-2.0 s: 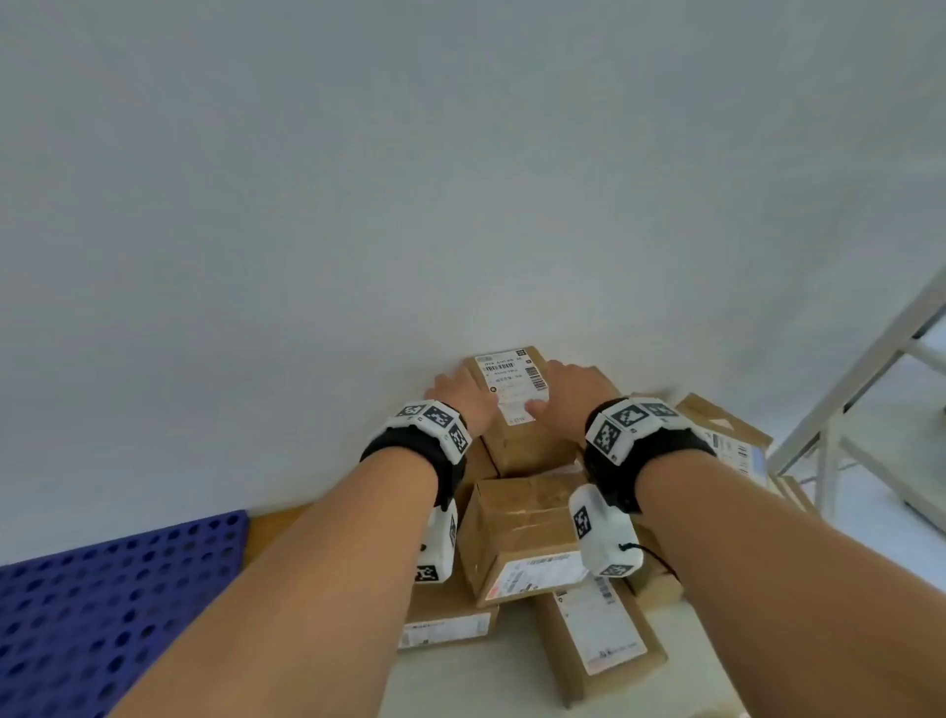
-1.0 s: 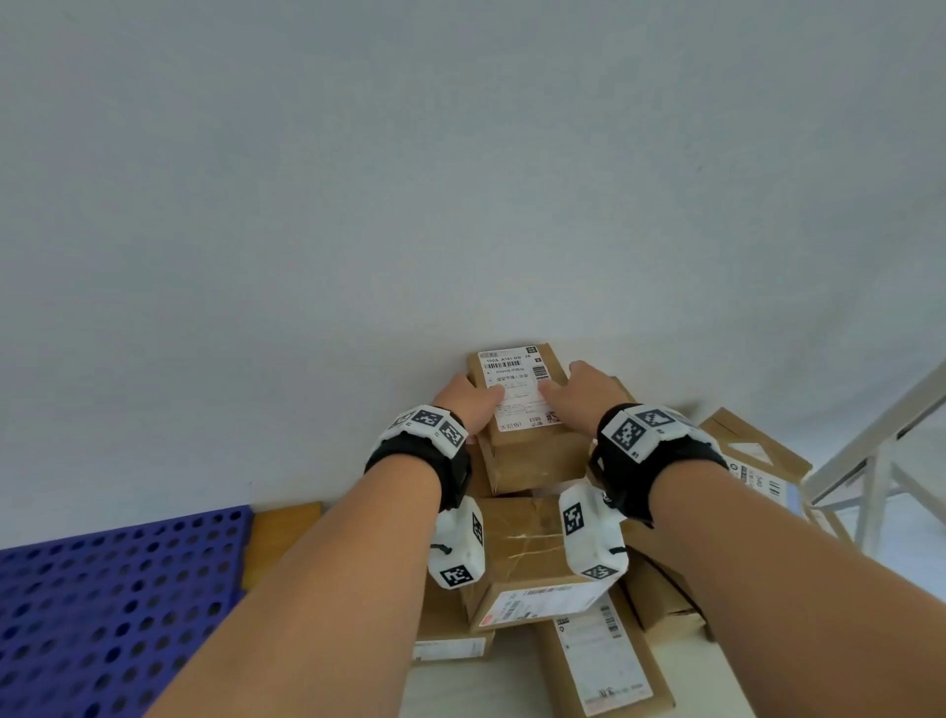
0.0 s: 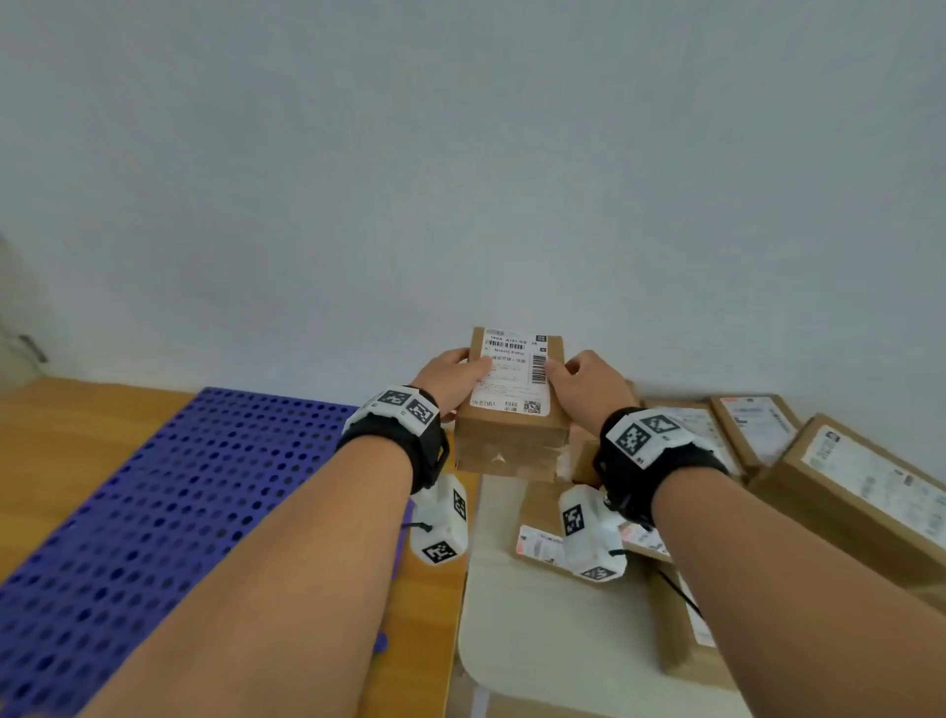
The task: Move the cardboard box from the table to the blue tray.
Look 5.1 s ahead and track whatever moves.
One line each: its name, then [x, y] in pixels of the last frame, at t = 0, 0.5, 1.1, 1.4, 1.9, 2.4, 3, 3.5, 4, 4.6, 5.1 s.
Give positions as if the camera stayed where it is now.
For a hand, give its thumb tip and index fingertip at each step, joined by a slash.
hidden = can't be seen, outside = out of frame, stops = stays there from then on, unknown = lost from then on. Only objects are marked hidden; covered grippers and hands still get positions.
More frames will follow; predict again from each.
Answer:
small cardboard box with barcode label: [513, 397] [274, 446] [176, 450] [184, 438] [206, 442] [212, 441] [198, 437] stops
left hand: [491, 356]/[488, 353] [236, 415]/[246, 402] [127, 442]/[143, 435] [147, 430]/[158, 429] [163, 425]/[175, 418] [168, 425]/[179, 418] [165, 417]/[150, 409] [162, 404]/[179, 394] [220, 418]/[242, 397] [251, 438]/[270, 417] [275, 426]/[290, 408]
right hand: [548, 356]/[562, 371] [284, 404]/[313, 417] [187, 429]/[205, 441] [201, 421]/[191, 429] [215, 429]/[218, 429] [215, 425]/[232, 424] [221, 417]/[229, 422] [222, 403]/[238, 407] [262, 418]/[277, 420] [303, 444]/[317, 446] [316, 431]/[329, 432]

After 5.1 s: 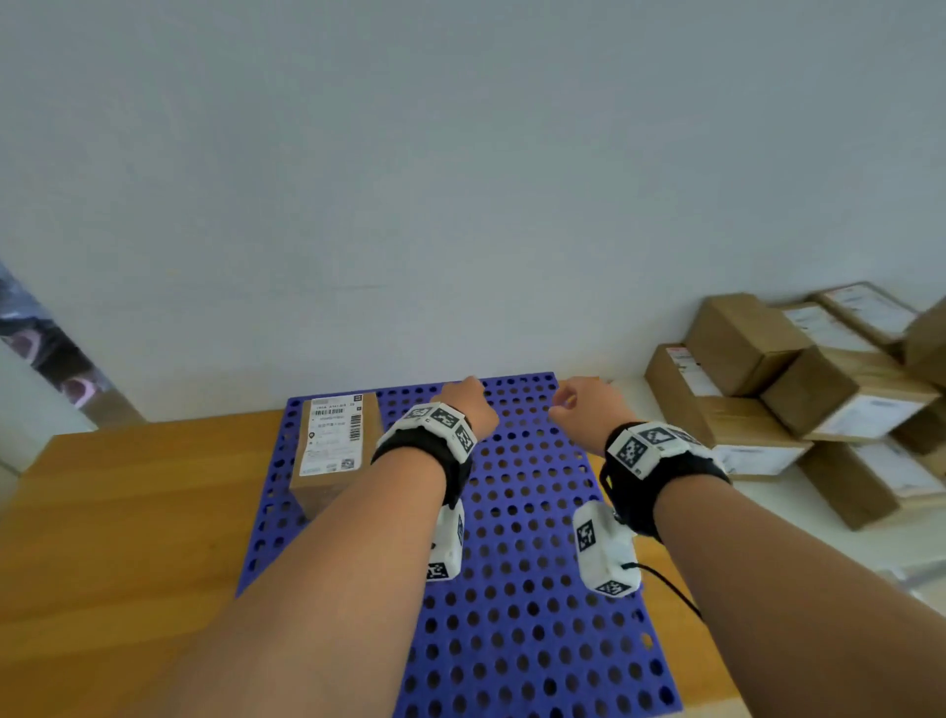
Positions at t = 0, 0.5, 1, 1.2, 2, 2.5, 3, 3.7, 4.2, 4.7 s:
cardboard box with blue-marked white label: [930, 340] [930, 340] [930, 340] [930, 340] [929, 368] outside [840, 303] [633, 331] [476, 415] [437, 413]
left hand: [486, 410]/[475, 389] [802, 408]/[776, 379] outside outside outside/[925, 326] outside [938, 257]/[851, 292] [649, 332]/[597, 360] [439, 438]/[432, 451] [355, 405]/[340, 397]
right hand: [553, 404]/[553, 402] [919, 410]/[900, 406] outside outside outside outside outside/[944, 296] [697, 314]/[683, 332] [499, 389]/[507, 406] [452, 386]/[465, 399]

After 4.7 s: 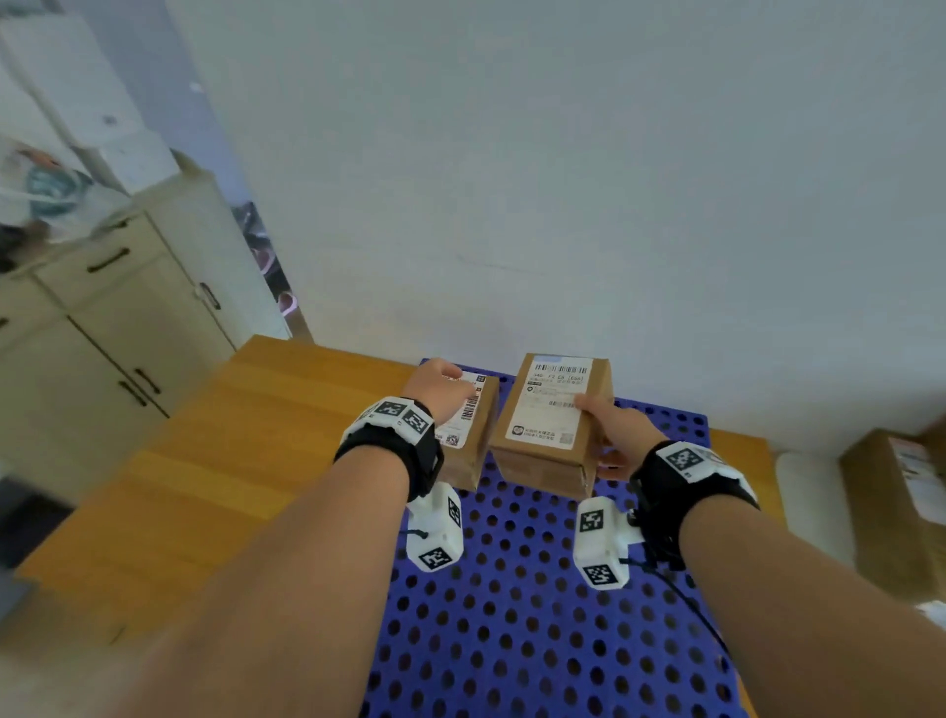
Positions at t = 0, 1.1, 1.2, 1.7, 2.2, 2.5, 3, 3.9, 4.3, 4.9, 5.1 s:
cardboard box with blue-marked white label: [551, 420] [546, 443] stops
left hand: [470, 388]/[460, 374] [471, 433]/[451, 399] [471, 433]/[451, 401] [503, 381]/[489, 343] [603, 424]/[605, 381] [738, 479]/[737, 420] outside outside outside outside outside
right hand: [575, 399]/[586, 417] [561, 425]/[567, 440] [561, 425]/[567, 439] [584, 395]/[605, 384] [690, 452]/[706, 436] [874, 545]/[883, 523] outside outside outside outside outside

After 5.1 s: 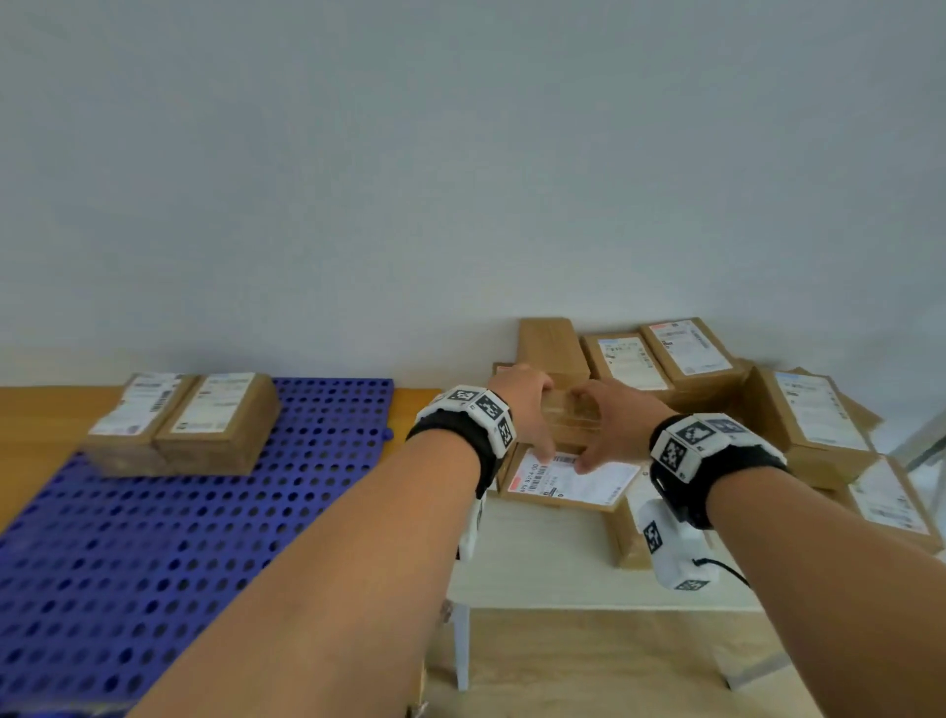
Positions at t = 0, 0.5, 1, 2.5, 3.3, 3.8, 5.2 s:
taped cardboard box with red-marked label: [566, 452] [413, 427] [279, 413] [291, 416] [286, 410] stops
left hand: [550, 459]/[548, 382] [371, 415]/[351, 353] [188, 414]/[194, 376] [171, 422]/[136, 386] [215, 412]/[224, 382] [297, 414]/[316, 383] [557, 352]/[533, 328]
right hand: [571, 472]/[571, 396] [404, 438]/[439, 391] [269, 405]/[336, 392] [281, 423]/[341, 386] [286, 401]/[312, 385] [341, 418]/[367, 399] [613, 381]/[607, 368]

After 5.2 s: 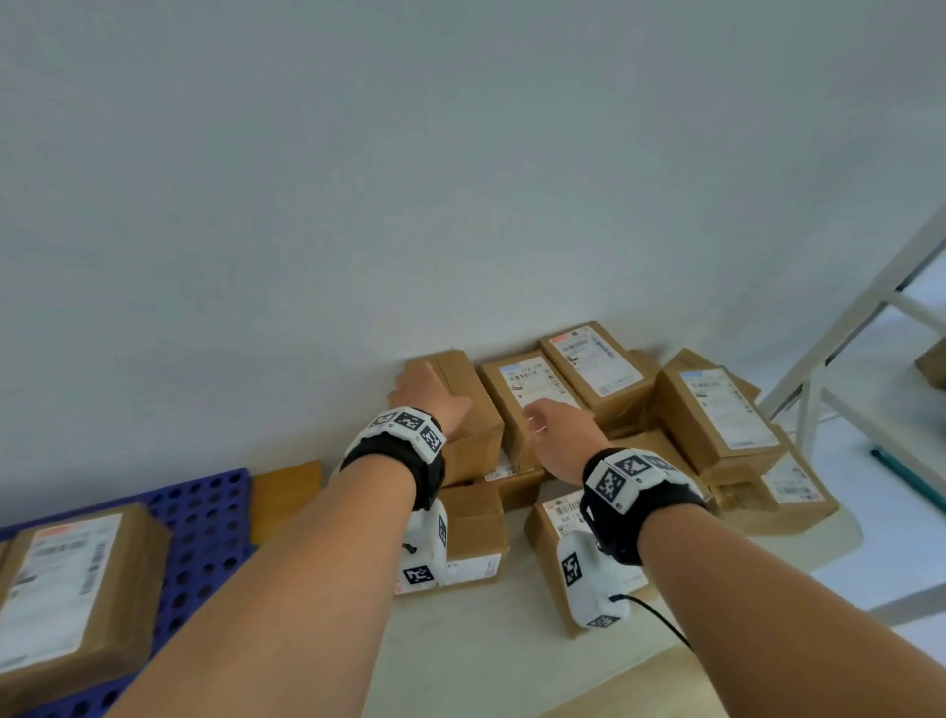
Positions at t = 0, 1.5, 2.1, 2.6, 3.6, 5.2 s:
long cardboard box with white label: [458, 412] [434, 395] [332, 453] outside outside hidden
left hand: [462, 403]/[425, 372] [440, 373]/[397, 374] [260, 482]/[286, 476] outside outside unknown
right hand: [537, 432]/[524, 412] [494, 393]/[490, 394] [363, 426]/[355, 475] outside outside outside

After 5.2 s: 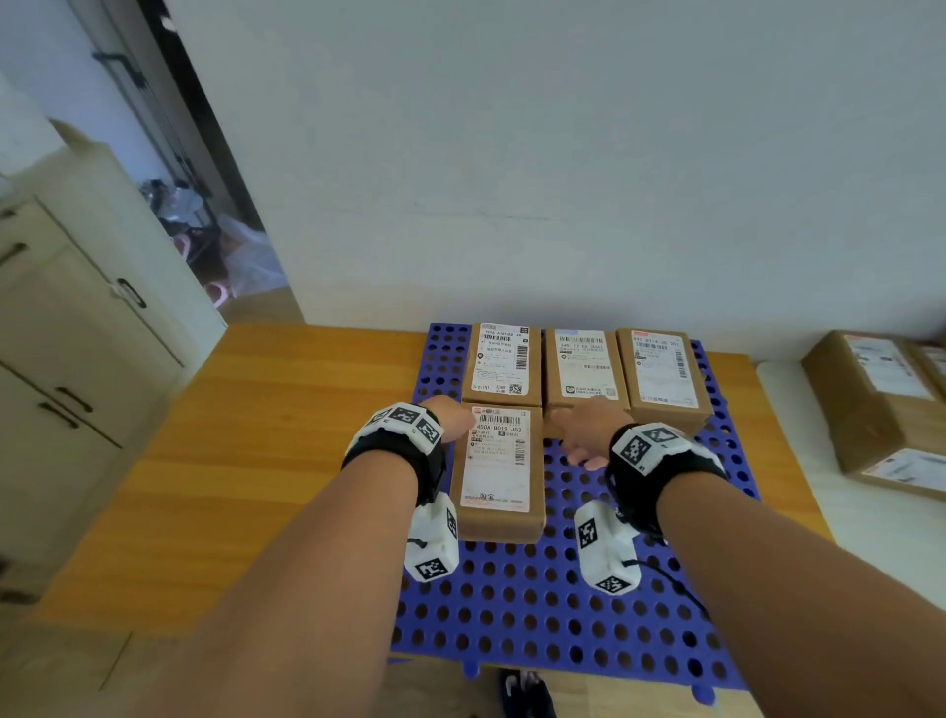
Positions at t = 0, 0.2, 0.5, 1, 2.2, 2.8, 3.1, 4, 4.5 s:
cardboard box with white shipping label: [902, 444] [902, 444] [902, 444] [902, 444] [927, 445] [893, 446] [904, 455] outside [827, 426]
right hand: [555, 420]/[560, 438] [590, 412]/[595, 426] [670, 433]/[663, 416] outside outside outside/[930, 404] outside/[938, 416] outside [920, 431]/[889, 422]

